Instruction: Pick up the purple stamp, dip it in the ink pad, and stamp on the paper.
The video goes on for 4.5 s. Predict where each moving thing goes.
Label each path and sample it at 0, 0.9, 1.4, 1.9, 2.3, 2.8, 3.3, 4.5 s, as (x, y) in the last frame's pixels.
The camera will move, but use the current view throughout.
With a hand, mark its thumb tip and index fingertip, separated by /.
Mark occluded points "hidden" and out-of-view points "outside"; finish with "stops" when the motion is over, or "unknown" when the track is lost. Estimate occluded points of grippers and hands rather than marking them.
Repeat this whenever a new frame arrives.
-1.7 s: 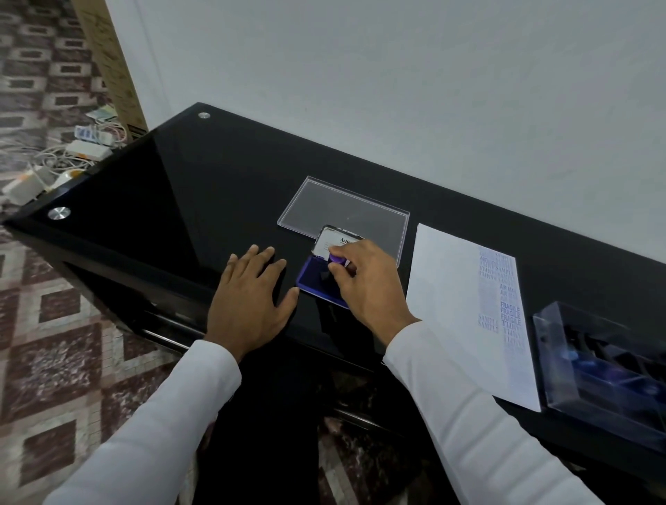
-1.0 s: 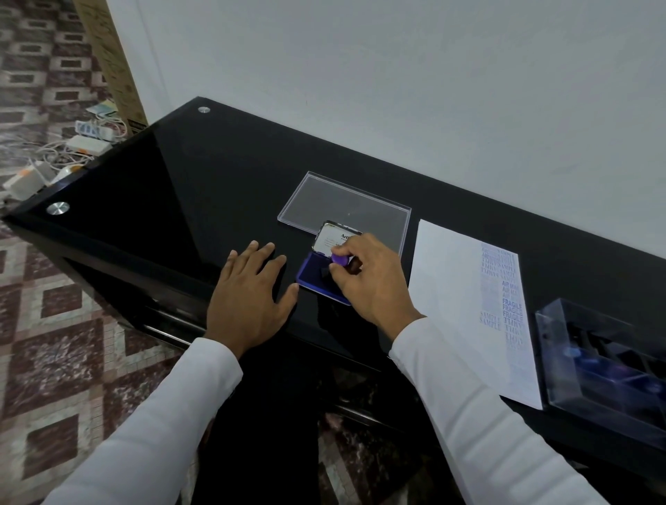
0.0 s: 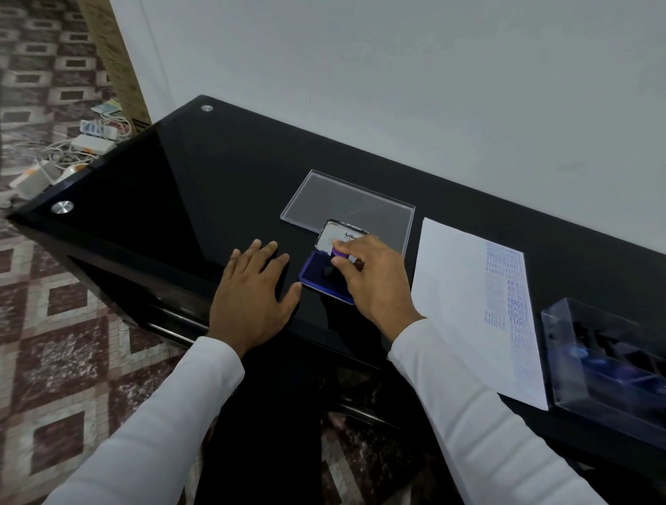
purple-knobbed rubber stamp: (335, 260) (336, 260) (335, 260) (337, 264) (335, 260) (337, 262) (337, 262) (529, 320)
left hand: (297, 282)/(283, 255) (298, 282)/(283, 254) (297, 282)/(283, 254) (297, 282)/(283, 255) (297, 281)/(283, 253) (297, 281)/(283, 254) (298, 281)/(284, 253) (481, 318)/(472, 283)
right hand: (336, 256)/(338, 239) (336, 256)/(340, 238) (334, 257)/(339, 238) (334, 264)/(338, 248) (336, 256)/(340, 237) (335, 261)/(340, 242) (336, 257)/(339, 237) (531, 315)/(540, 296)

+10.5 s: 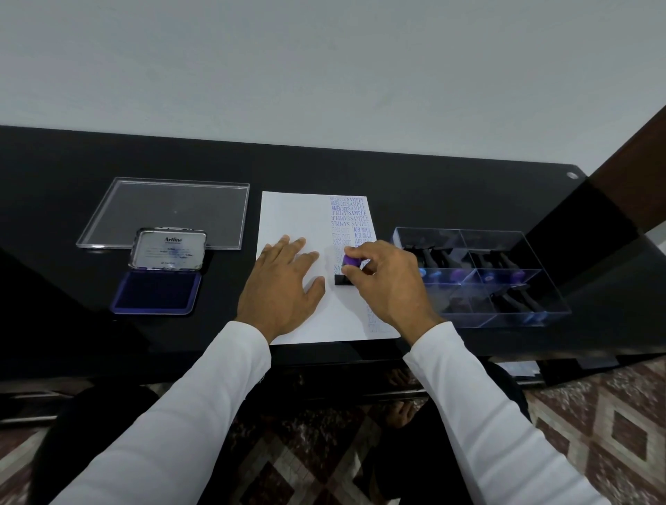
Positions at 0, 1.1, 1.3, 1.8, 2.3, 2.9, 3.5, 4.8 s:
purple-knobbed rubber stamp: (349, 270) (366, 259) (366, 258) (368, 258) (367, 257) (246, 252) (139, 276) (141, 281)
left hand: (322, 274)/(314, 249) (319, 275)/(314, 251) (319, 274)/(314, 250) (320, 275)/(314, 250) (320, 274)/(314, 249) (194, 283)/(179, 254) (113, 315)/(93, 282) (117, 313)/(99, 285)
right hand: (345, 264)/(349, 246) (379, 248)/(379, 238) (379, 248)/(380, 237) (383, 245)/(384, 235) (378, 245)/(379, 237) (244, 245)/(244, 232) (128, 270)/(129, 248) (134, 280)/(135, 263)

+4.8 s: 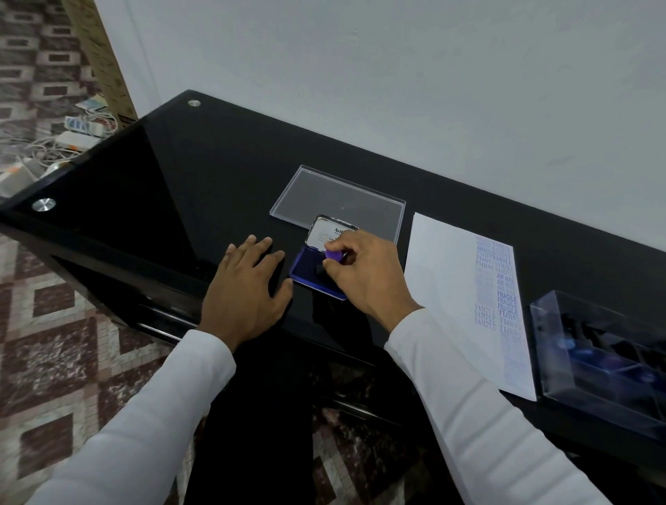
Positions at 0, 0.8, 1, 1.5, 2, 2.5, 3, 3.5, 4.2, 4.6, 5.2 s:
purple-knobbed rubber stamp: (330, 261) (330, 260) (329, 257) (330, 260) (418, 274) (506, 312) (518, 320) (507, 321) (504, 322) stops
left hand: (289, 279)/(279, 250) (289, 278)/(280, 248) (290, 279)/(279, 248) (290, 279)/(280, 248) (374, 284)/(363, 252) (466, 309)/(460, 274) (474, 313)/(468, 281) (466, 315)/(461, 290) stops
right hand: (327, 259)/(329, 245) (326, 258)/(328, 244) (327, 252)/(329, 235) (329, 256)/(331, 238) (417, 270)/(419, 254) (508, 306)/(510, 291) (520, 313)/(521, 299) (510, 316)/(511, 302) (503, 314)/(504, 303) (503, 313)/(503, 305) (503, 321)/(505, 317)

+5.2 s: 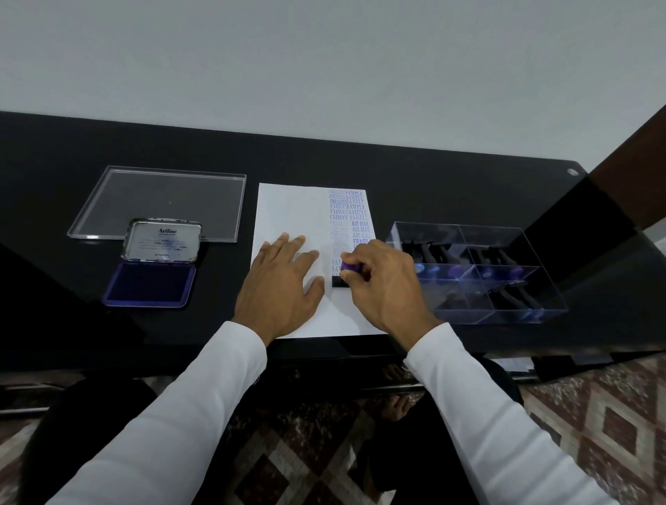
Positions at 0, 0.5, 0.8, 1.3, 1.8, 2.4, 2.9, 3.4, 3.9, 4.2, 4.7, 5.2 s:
purple-knobbed rubber stamp: (347, 274) (346, 269) (346, 272) (347, 270) (347, 270) (346, 271) (347, 270) (359, 259) (381, 252) (385, 253) (479, 268) (467, 290)
left hand: (321, 275)/(314, 249) (320, 274)/(314, 251) (321, 274)/(314, 249) (319, 274)/(314, 251) (320, 274)/(314, 250) (320, 275)/(314, 250) (322, 274)/(314, 249) (319, 274)/(314, 249) (320, 273)/(314, 249) (320, 275)/(313, 251) (382, 273)/(383, 243) (442, 291)/(444, 267)
right hand: (346, 269)/(347, 264) (348, 260)/(346, 258) (347, 266)/(348, 262) (347, 262)/(346, 258) (346, 264)/(347, 261) (347, 267)/(347, 261) (346, 266)/(347, 258) (362, 251)/(364, 237) (400, 242)/(399, 236) (406, 243)/(406, 236) (478, 266)/(485, 260) (469, 295)/(479, 288)

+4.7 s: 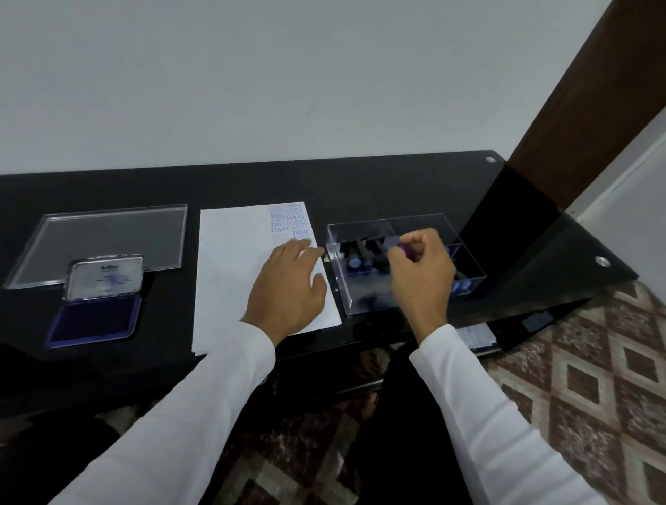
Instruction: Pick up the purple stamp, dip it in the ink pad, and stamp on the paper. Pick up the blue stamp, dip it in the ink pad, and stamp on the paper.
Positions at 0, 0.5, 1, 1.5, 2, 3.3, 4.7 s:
purple-knobbed rubber stamp: (402, 253) (397, 275) (395, 280) (400, 289) stops
blue-knobbed rubber stamp: hidden hidden hidden hidden (448, 270) (222, 263) (68, 306)
left hand: (319, 272)/(317, 245) (374, 279)/(374, 258) (376, 279)/(375, 257) (398, 276)/(399, 255) (398, 276)/(399, 256) (187, 286)/(182, 262) (67, 345)/(46, 318)
right hand: (396, 251)/(400, 244) (399, 278)/(404, 270) (412, 270)/(401, 271) (442, 264)/(448, 287) (439, 267)/(435, 269) (220, 259)/(219, 246) (75, 302)/(67, 289)

